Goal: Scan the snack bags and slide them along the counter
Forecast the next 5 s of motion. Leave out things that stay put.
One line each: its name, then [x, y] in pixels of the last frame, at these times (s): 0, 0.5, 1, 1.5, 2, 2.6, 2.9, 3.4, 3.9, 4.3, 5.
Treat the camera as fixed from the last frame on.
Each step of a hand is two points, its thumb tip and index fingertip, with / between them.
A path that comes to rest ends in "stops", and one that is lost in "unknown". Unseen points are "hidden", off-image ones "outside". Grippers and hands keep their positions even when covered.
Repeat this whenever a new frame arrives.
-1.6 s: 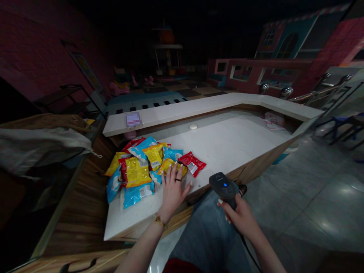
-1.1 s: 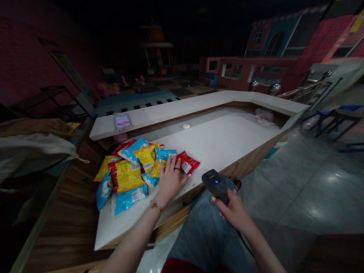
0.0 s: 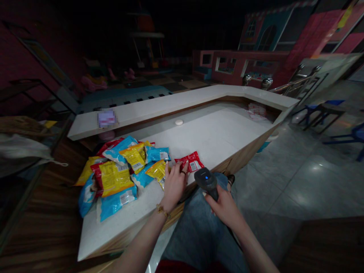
handheld barcode scanner: [206, 182] [209, 182] [213, 179] [212, 181] [211, 183] [212, 182] [211, 182] [208, 183] [208, 184] [208, 184] [215, 181]
red snack bag: [190, 163] [190, 163] [197, 139] [196, 128] stops
yellow snack bag: [158, 171] [158, 171] [158, 171] [158, 171] [174, 174] [190, 165] [191, 164] [193, 164] [192, 164] [193, 165] [204, 144]
left hand: [186, 172]/[188, 162] [185, 172]/[188, 163] [195, 145]/[196, 141] [179, 162]/[182, 150] [172, 186]/[170, 174] [198, 183]/[194, 165] [194, 180]/[194, 164] [190, 174]/[190, 160] [189, 175]/[190, 160] [188, 175]/[188, 161] [201, 150]/[201, 141]
right hand: [206, 194]/[205, 192] [208, 194]/[207, 192] [212, 191]/[212, 191] [209, 194]/[211, 193] [208, 196]/[209, 196] [208, 195]/[210, 194] [208, 195]/[210, 194] [206, 195]/[206, 193] [206, 197]/[206, 195] [205, 197]/[207, 197] [211, 193]/[212, 192]

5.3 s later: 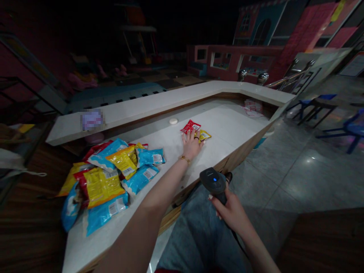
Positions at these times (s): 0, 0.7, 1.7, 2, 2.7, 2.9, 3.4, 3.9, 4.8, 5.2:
handheld barcode scanner: [213, 183] [206, 190] [202, 191] [202, 189] [201, 190] [201, 189] [209, 187] [211, 187] [206, 197] [206, 195]
blue snack bag: [151, 157] [158, 158] [184, 165] [185, 166] [185, 168] [185, 168] [201, 145] [208, 139] stops
blue snack bag: [140, 180] [140, 180] [140, 180] [140, 180] [140, 180] [140, 180] [140, 180] [140, 180] [146, 178] [175, 174]
left hand: [203, 142]/[200, 132] [155, 164]/[157, 153] [181, 173]/[182, 159] [180, 174]/[180, 161] [181, 175]/[181, 162] [182, 176]/[181, 163] [198, 152]/[198, 141] [205, 149]/[203, 136] [143, 183]/[150, 172] [172, 179]/[178, 169]
right hand: [209, 196]/[211, 194] [201, 205]/[204, 204] [199, 206]/[201, 205] [199, 204]/[201, 203] [198, 205]/[200, 204] [199, 205]/[200, 203] [205, 201]/[206, 201] [206, 201]/[207, 202] [201, 215]/[203, 215] [202, 213]/[204, 211]

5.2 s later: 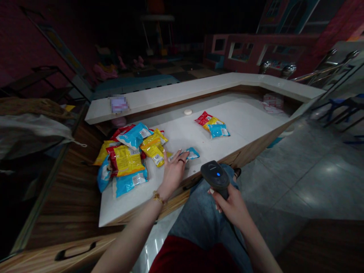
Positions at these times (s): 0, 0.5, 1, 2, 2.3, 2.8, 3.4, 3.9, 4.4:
handheld barcode scanner: [216, 177] [212, 175] [209, 178] [217, 174] [222, 171] [216, 177] [217, 180] [216, 178] [209, 177]
blue snack bag: [189, 155] [193, 156] [193, 156] [211, 130] [218, 121] [215, 118] stops
yellow snack bag: [154, 153] [154, 153] [154, 153] [154, 153] [154, 153] [154, 153] [178, 157] [188, 155] [192, 156]
left hand: [184, 162]/[190, 153] [192, 164]/[189, 148] [191, 164]/[190, 150] [208, 137]/[207, 127] [218, 125]/[216, 115] [177, 159]/[176, 145] [186, 170]/[176, 156] [195, 169]/[193, 153] [189, 164]/[189, 151]
right hand: [211, 191]/[212, 191] [208, 188]/[209, 188] [206, 190]/[207, 190] [213, 184]/[214, 186] [217, 182]/[218, 184] [210, 188]/[212, 191] [212, 192]/[213, 193] [211, 191]/[212, 191] [206, 191]/[207, 190]

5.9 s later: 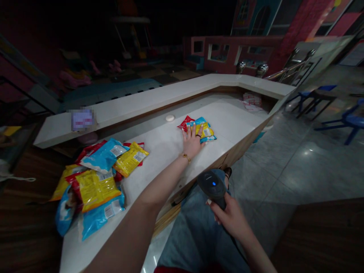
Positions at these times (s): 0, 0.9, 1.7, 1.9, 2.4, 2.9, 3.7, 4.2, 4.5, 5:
handheld barcode scanner: [212, 187] [207, 197] [202, 199] [204, 199] [202, 195] [200, 193] [199, 193] [203, 192] [208, 190] [212, 186]
blue snack bag: [104, 156] [104, 156] [167, 165] [179, 167] [180, 166] [181, 167] [182, 167] [183, 167] [197, 149] [208, 136]
left hand: [205, 140]/[201, 126] [150, 161]/[141, 143] [164, 174]/[160, 157] [177, 177]/[176, 160] [181, 178]/[180, 160] [178, 177]/[182, 163] [177, 177]/[179, 160] [179, 175]/[180, 160] [194, 158]/[198, 145] [207, 143]/[209, 132]
right hand: [208, 202]/[209, 202] [201, 213]/[203, 212] [198, 217]/[200, 214] [200, 216]/[201, 215] [199, 213]/[200, 211] [198, 209]/[199, 206] [197, 209]/[198, 207] [200, 208]/[202, 207] [204, 204]/[206, 203] [208, 200]/[210, 200]

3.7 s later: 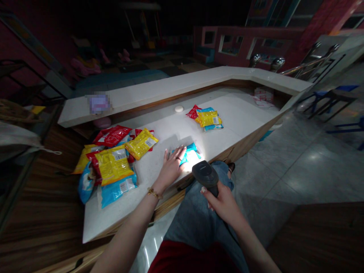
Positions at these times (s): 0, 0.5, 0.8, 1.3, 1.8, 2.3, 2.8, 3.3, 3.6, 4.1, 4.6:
handheld barcode scanner: [205, 177] [209, 177] [214, 175] [217, 172] [216, 177] [209, 182] [208, 183] [209, 180] [205, 178] [205, 178] [210, 179]
blue snack bag: [189, 154] [191, 153] [206, 136] [217, 125] [211, 133] stops
yellow snack bag: [142, 143] [142, 143] [142, 143] [142, 143] [142, 143] [146, 142] [154, 141] [187, 154] stops
left hand: [184, 163]/[186, 148] [186, 161]/[188, 147] [201, 146]/[206, 134] [214, 133]/[217, 124] [189, 153]/[190, 136] [147, 153]/[142, 137] [153, 153]/[150, 137] [185, 164]/[182, 148] stops
right hand: [203, 190]/[204, 189] [205, 190]/[207, 189] [210, 187]/[211, 187] [213, 184]/[214, 184] [210, 189]/[212, 190] [204, 196]/[206, 196] [203, 197]/[205, 197] [206, 194]/[207, 194] [202, 192]/[203, 191] [202, 191]/[204, 192] [206, 192]/[207, 191]

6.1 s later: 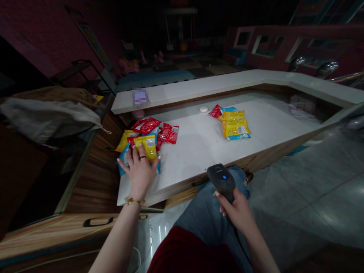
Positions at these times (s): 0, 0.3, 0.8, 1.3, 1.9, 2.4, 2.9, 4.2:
yellow snack bag: [146, 147] [147, 147] [196, 146] [205, 149] [204, 151] [204, 151] [207, 150] [236, 129]
left hand: [155, 157]/[139, 145] [156, 155]/[143, 143] [193, 158]/[191, 140] [201, 156]/[204, 145] [202, 158]/[205, 146] [201, 158]/[205, 146] [203, 155]/[204, 143] [177, 169]/[175, 152]
right hand: [215, 192]/[217, 194] [216, 193]/[218, 195] [218, 192]/[220, 193] [219, 187]/[221, 189] [216, 185]/[216, 185] [216, 185]/[217, 185] [222, 186]/[222, 186] [218, 190]/[220, 192]

